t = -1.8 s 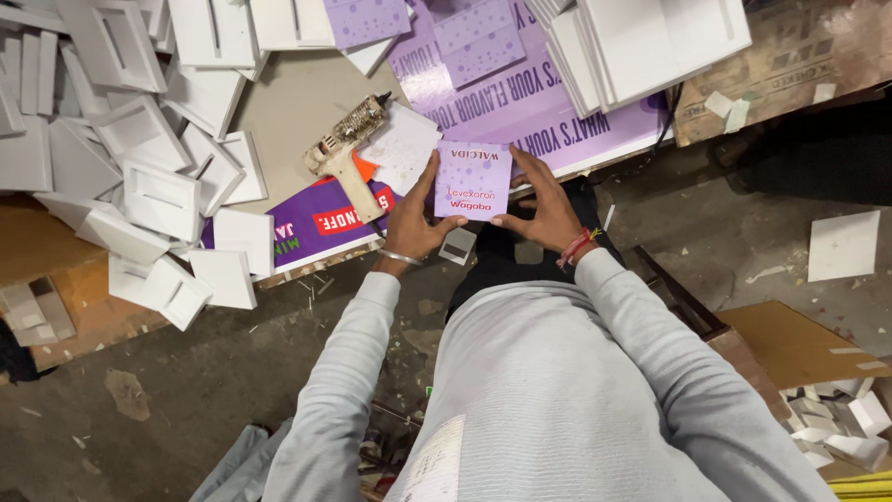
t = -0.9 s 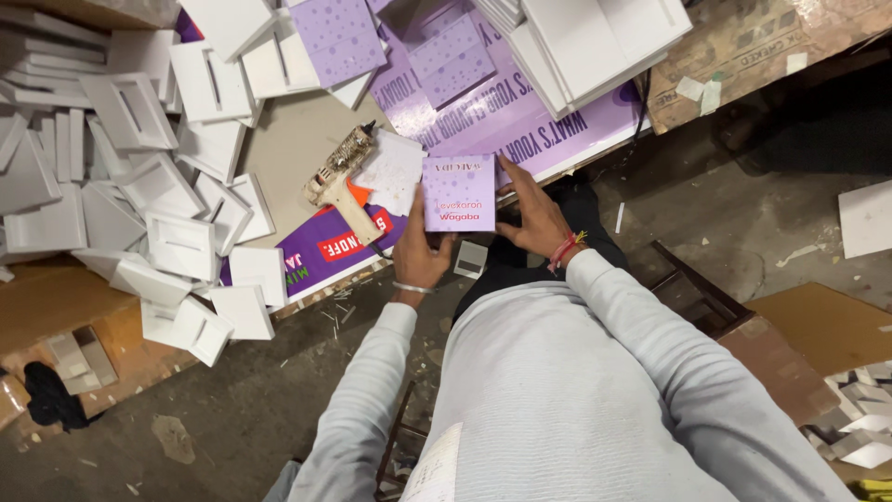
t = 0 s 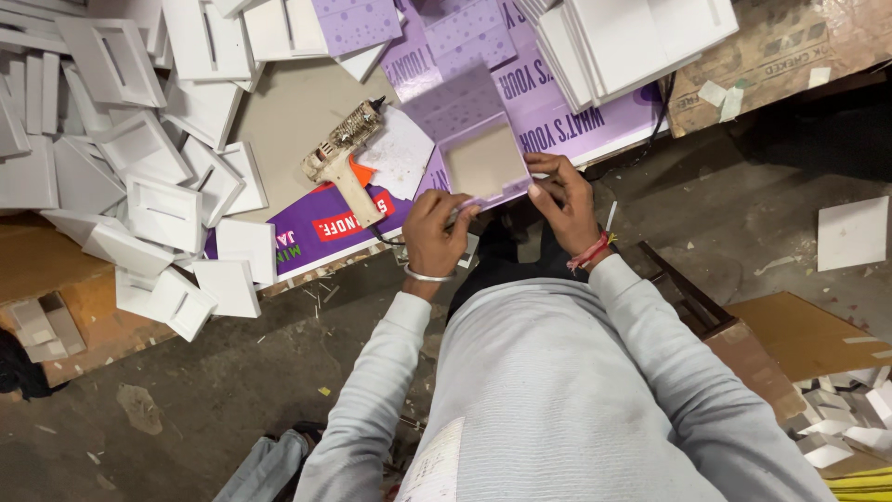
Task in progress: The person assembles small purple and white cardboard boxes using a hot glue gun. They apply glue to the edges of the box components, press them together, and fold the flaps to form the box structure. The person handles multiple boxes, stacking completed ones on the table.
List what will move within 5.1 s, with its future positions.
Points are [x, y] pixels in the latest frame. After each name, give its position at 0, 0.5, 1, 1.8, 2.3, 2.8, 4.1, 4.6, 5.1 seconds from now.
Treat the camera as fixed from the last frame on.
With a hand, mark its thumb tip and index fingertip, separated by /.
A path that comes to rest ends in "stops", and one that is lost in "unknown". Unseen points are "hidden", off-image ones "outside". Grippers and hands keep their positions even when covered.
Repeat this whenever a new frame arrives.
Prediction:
purple printed box with hinged lid: [479, 153] [480, 157] [475, 148] [489, 149] [481, 112] [556, 166] outside stops
purple printed box with hinged lid: [464, 31] [464, 31] [464, 31] [464, 31] [464, 31] [464, 31] [464, 31] outside [509, 123]
left hand: [475, 207]/[467, 196] [456, 176]/[446, 165] [460, 168]/[456, 166] [462, 162]/[451, 162] [454, 153]/[445, 149] [504, 184]/[500, 175] outside outside [466, 109]/[451, 111]
right hand: [516, 176]/[518, 152] [513, 155]/[519, 135] [505, 158]/[516, 148] [504, 151]/[513, 139] [503, 135]/[510, 122] [560, 186]/[573, 155] [663, 190]/[684, 186] [675, 210]/[723, 206] [675, 156]/[673, 141]

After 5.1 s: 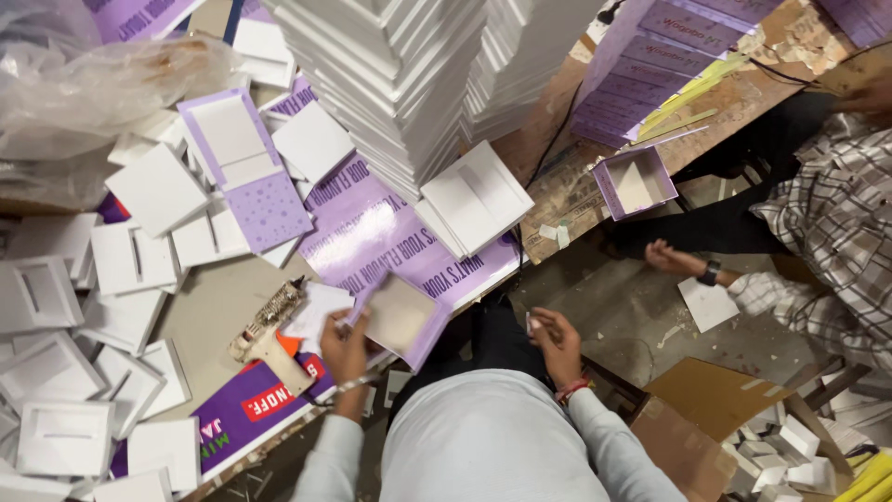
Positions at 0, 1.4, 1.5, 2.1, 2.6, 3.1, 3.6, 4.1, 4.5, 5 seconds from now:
purple printed box with hinged lid: [400, 318] outside stops
left hand: [367, 305]/[356, 307] [440, 339]/[440, 331] [438, 339]/[437, 333] [433, 321]/[432, 331] [432, 324]/[430, 334] stops
right hand: [533, 309]/[530, 297] [501, 288]/[522, 262] [465, 327]/[466, 300] [538, 312]/[540, 300] [526, 319]/[526, 305] [518, 321]/[518, 308] [522, 324]/[521, 311] stops

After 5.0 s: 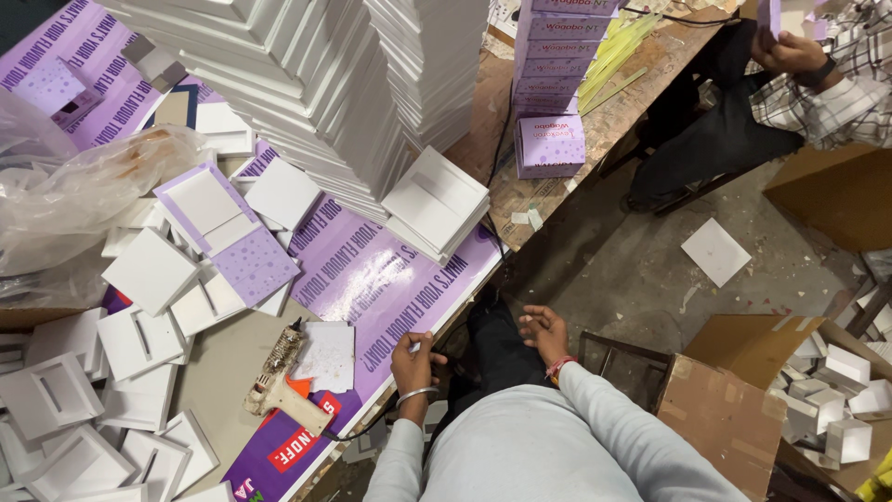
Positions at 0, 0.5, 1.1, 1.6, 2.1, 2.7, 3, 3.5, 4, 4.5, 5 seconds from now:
left hand: [430, 324]/[431, 334] [431, 324]/[433, 333] [432, 323]/[434, 334] [435, 322]/[434, 332] [614, 246]/[602, 247] [701, 114]/[705, 42] [681, 124]/[686, 56] [707, 106]/[702, 43] [739, 70]/[730, 21] [762, 54]/[738, 20] [744, 64]/[731, 25]
right hand: [518, 301]/[514, 290] [519, 302]/[516, 290] [521, 302]/[517, 290] [577, 301]/[576, 288] [685, 327]/[683, 316] [802, 252]/[795, 252] [812, 246]/[806, 247] [853, 167]/[845, 173] [870, 48]/[853, 56] outside outside

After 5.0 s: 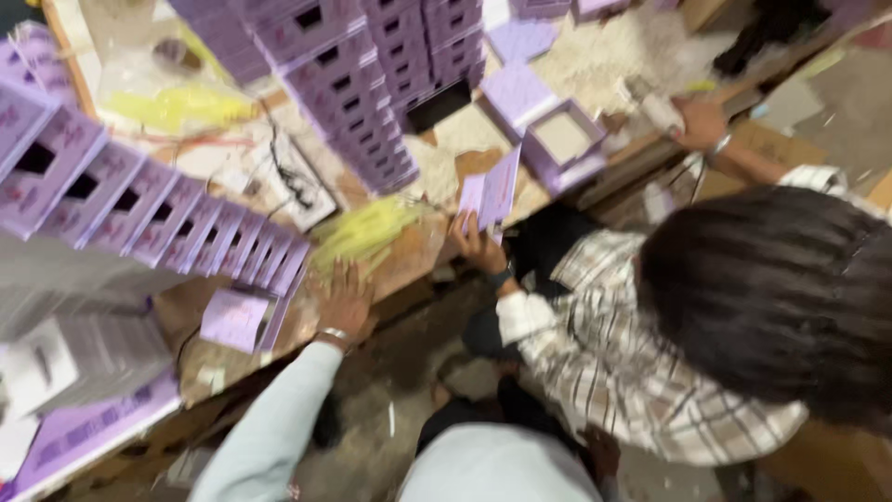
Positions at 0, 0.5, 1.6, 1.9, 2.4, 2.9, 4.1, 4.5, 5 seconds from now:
purple printed box with hinged lid: [491, 192] [491, 192] [491, 192] [491, 192] [491, 192] [380, 333] [310, 369] [254, 386] [256, 389]
left hand: [378, 315]/[376, 270] [402, 423]/[385, 408] [348, 470]/[344, 473] [340, 482]/[336, 479] [334, 421]/[335, 421] [309, 374]/[312, 362] [229, 405]/[220, 387] [221, 381]/[208, 363] [215, 388]/[202, 363]
right hand: [576, 408]/[580, 391] [544, 426]/[544, 407] [435, 288]/[425, 272] [384, 281]/[366, 270] [371, 349]/[349, 339] [431, 407]/[434, 393] [189, 395]/[188, 381] [148, 388]/[166, 376] [183, 382]/[217, 373]

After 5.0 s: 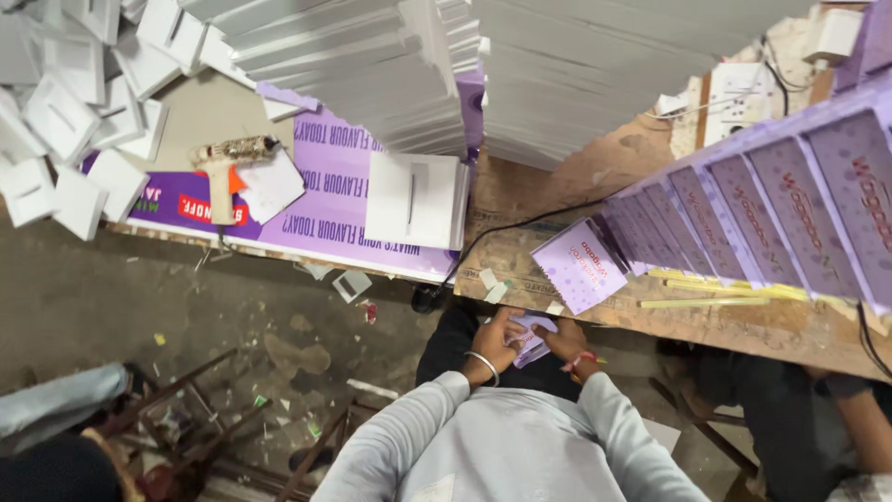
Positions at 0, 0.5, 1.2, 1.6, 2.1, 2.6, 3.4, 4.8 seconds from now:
purple printed box with hinged lid: [581, 265] [581, 265] [554, 273] [532, 289] [532, 296] [542, 300] [528, 300] [521, 299]
purple printed box with hinged lid: [531, 339] [494, 414] [462, 330] [475, 323] [483, 307] [482, 283] [534, 252] [534, 252]
left hand: [532, 339]/[528, 299] [494, 384]/[495, 339] [443, 304]/[445, 282] [449, 291]/[457, 266] [456, 286]/[464, 263] [452, 277]/[471, 266] [473, 301]/[492, 293] [484, 311]/[493, 305]
right hand: [514, 314]/[531, 316] [511, 406]/[543, 368] [525, 321]/[551, 293] [514, 328]/[566, 297] [550, 319]/[547, 303] [536, 332]/[554, 312] [450, 366]/[463, 322] [460, 368]/[486, 319]

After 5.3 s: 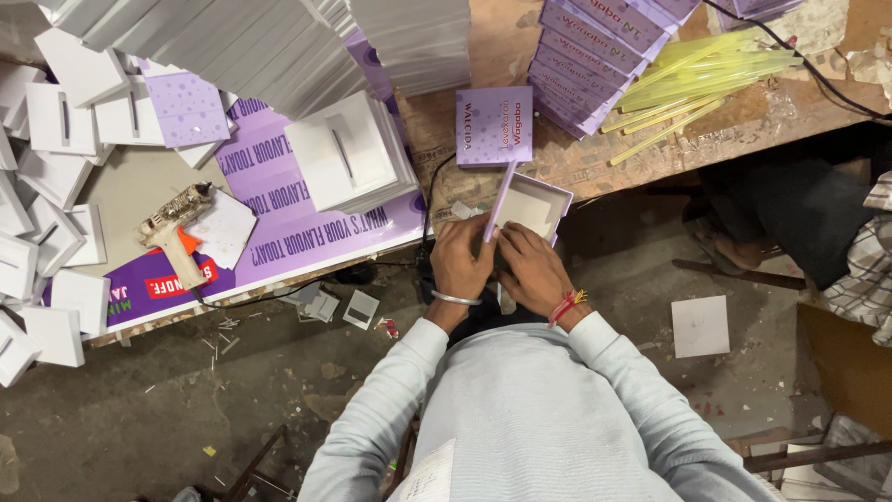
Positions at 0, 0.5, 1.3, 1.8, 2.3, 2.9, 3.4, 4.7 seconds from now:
purple printed box with hinged lid: [528, 208] [508, 202] [508, 211] [517, 207] [521, 207] [518, 206] [500, 207] [541, 293]
left hand: [495, 226]/[489, 213] [475, 211]/[478, 209] [478, 227]/[470, 209] [488, 242]/[491, 201] [495, 244]/[497, 205] [498, 234]/[494, 201] [472, 214]/[467, 206] [517, 316]/[516, 289]
right hand: [488, 272]/[485, 220] [497, 249]/[491, 221] [506, 241]/[524, 201] [512, 236]/[537, 202] [510, 235]/[531, 199] [518, 214]/[513, 204] [519, 229]/[561, 179] [555, 241]/[571, 214]

